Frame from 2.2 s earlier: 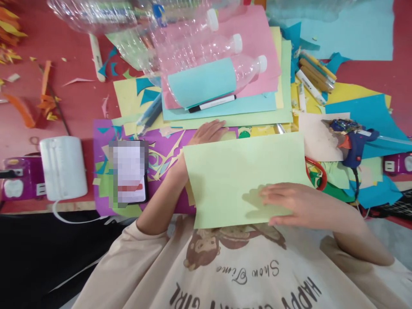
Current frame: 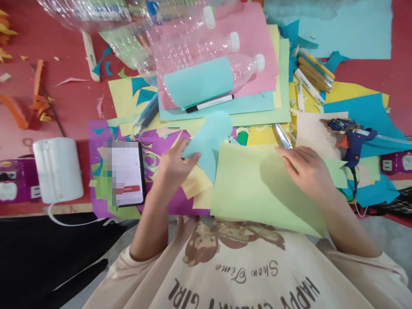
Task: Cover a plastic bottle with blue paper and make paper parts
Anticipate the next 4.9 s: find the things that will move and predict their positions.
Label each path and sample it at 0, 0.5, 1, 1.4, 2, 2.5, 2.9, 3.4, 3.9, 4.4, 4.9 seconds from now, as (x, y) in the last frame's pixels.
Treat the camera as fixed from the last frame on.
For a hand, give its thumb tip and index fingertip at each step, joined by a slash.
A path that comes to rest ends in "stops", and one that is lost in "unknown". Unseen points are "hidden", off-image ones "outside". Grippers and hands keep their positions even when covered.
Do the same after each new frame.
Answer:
light green paper sheet: (270, 187) (262, 182) (265, 180) (273, 177) stops
light blue rounded paper cutout: (209, 137) (154, 128) (226, 136) (231, 134) (231, 142) (231, 132) stops
light blue rounded paper cutout: (207, 167) (187, 154) (179, 148) stops
white marker pen: (210, 103) (210, 103) (210, 103) (210, 103) (209, 103) (246, 104) (272, 107) (286, 108) (273, 142) (275, 139) (275, 139)
black marker cap: (191, 109) (191, 109) (191, 109) (191, 109) (190, 109) (222, 98) (246, 96) (254, 96) stops
left hand: (198, 155)/(193, 150) (141, 149)/(132, 159) (213, 148)/(205, 127) (229, 161)/(238, 152) (240, 162)/(244, 147) stops
right hand: (287, 160)/(273, 150) (251, 173)/(244, 155) (254, 177)/(248, 158) (259, 174)/(251, 155) (202, 109)/(198, 111) (226, 102)/(225, 100) (248, 98)/(251, 100) (284, 120)/(280, 84) (252, 142)/(261, 139) (261, 136)/(250, 130) (256, 138)/(257, 135)

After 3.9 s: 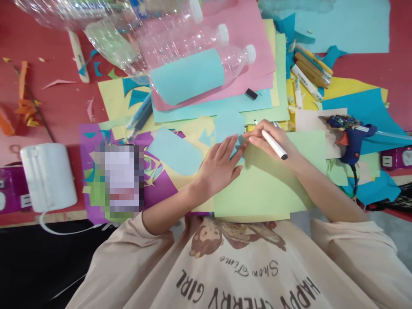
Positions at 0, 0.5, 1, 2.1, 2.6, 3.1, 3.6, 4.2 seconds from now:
white marker pen: (272, 142) (273, 138) (274, 139) (272, 141) (272, 140) (275, 137) (270, 96) (267, 133)
black marker cap: (252, 94) (252, 94) (252, 94) (252, 94) (252, 94) (252, 94) (251, 94) (243, 137)
left hand: (240, 164)/(244, 145) (239, 164)/(243, 144) (239, 164)/(243, 144) (239, 164)/(244, 144) (240, 164)/(244, 143) (239, 164)/(244, 143) (227, 148)/(237, 142) (241, 143)/(237, 130)
right hand: (250, 142)/(259, 138) (259, 136)/(248, 129) (254, 138)/(255, 135) (252, 143)/(253, 141) (252, 141)/(253, 141) (255, 137)/(256, 136) (254, 110)/(252, 98) (244, 143)/(248, 125)

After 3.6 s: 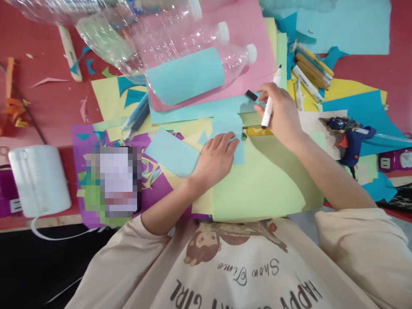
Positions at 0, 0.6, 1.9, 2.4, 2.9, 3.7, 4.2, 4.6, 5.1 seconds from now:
light green paper sheet: (270, 177) (270, 177) (270, 177) (270, 177) (270, 177) (270, 177) (269, 176) (267, 179) (289, 174)
light blue rounded paper cutout: (229, 133) (228, 134) (228, 134) (228, 134) (228, 134) (228, 134) (228, 134) (228, 134) (228, 141)
white marker pen: (271, 98) (268, 136) (268, 138) (267, 138) (256, 142) (220, 116) stops
black marker cap: (252, 95) (244, 140) (241, 144) (240, 144) (229, 146) hidden hidden hidden hidden
left hand: (227, 150)/(236, 143) (241, 146)/(238, 132) (240, 148)/(238, 147) (242, 147)/(238, 147) (241, 145)/(237, 145) (237, 148)/(238, 130) (236, 150)/(237, 128) (234, 149)/(235, 124) (229, 142)/(238, 130)
right hand: (254, 112)/(253, 99) (245, 146)/(249, 128) (263, 133)/(258, 139) (261, 136)/(258, 142) (256, 143)/(248, 141) (253, 142)/(251, 139) (266, 140)/(258, 134) (264, 143)/(261, 137) (314, 146)/(314, 151)

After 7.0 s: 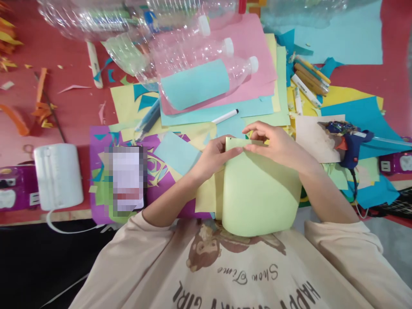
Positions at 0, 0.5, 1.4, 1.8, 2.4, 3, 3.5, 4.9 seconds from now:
light green paper sheet: (261, 186) (260, 181) (252, 189) (262, 191) (252, 191) (255, 186) (256, 185) (259, 183)
red and yellow handled scissors: hidden (302, 183) (294, 162) (313, 169) (279, 108) (280, 104) stops
left hand: (245, 148)/(238, 148) (235, 137)/(231, 140) (232, 146)/(228, 147) (232, 145)/(228, 146) (233, 142)/(229, 144) (238, 143)/(233, 144) (237, 142)/(225, 150) (229, 138)/(233, 136)
right hand: (246, 147)/(244, 139) (248, 143)/(258, 145) (297, 179)/(302, 162) (319, 183)/(317, 159) (290, 116)/(289, 108) (243, 146)/(246, 147) (242, 145)/(249, 148) (252, 141)/(255, 145)

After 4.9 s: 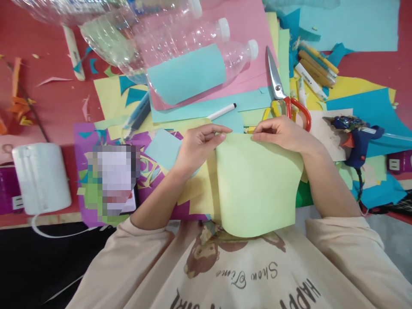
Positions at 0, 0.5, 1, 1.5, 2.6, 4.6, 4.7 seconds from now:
light green paper sheet: (259, 185) (259, 188) (262, 185) (261, 182) (251, 178) hidden outside
left hand: (225, 135)/(231, 133) (221, 136)/(229, 123) (224, 140)/(224, 116) (223, 139)/(219, 110) (229, 138)/(210, 149) (215, 120)/(227, 131) (213, 120)/(229, 120)
right hand: (251, 139)/(254, 143) (250, 141)/(260, 144) (253, 136)/(263, 142) (254, 133)/(265, 139) (231, 123)/(232, 126) unknown

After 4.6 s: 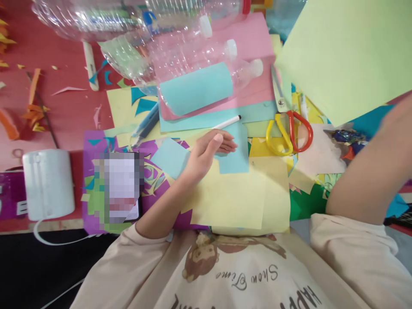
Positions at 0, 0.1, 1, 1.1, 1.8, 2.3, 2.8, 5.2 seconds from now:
light green paper sheet: hidden (335, 31) (254, 119) (258, 123) (244, 120) (198, 77) (218, 82) (215, 105)
red and yellow handled scissors: (285, 114) (285, 114) (285, 114) (285, 114) (284, 114) (284, 114) (289, 119) (281, 181)
left hand: (223, 132)/(232, 142) (221, 133)/(234, 132) (235, 140)/(215, 114) (226, 134)/(227, 122) (206, 137)/(211, 134) (185, 128)/(183, 127) (181, 123)/(186, 119) (187, 143)/(192, 125)

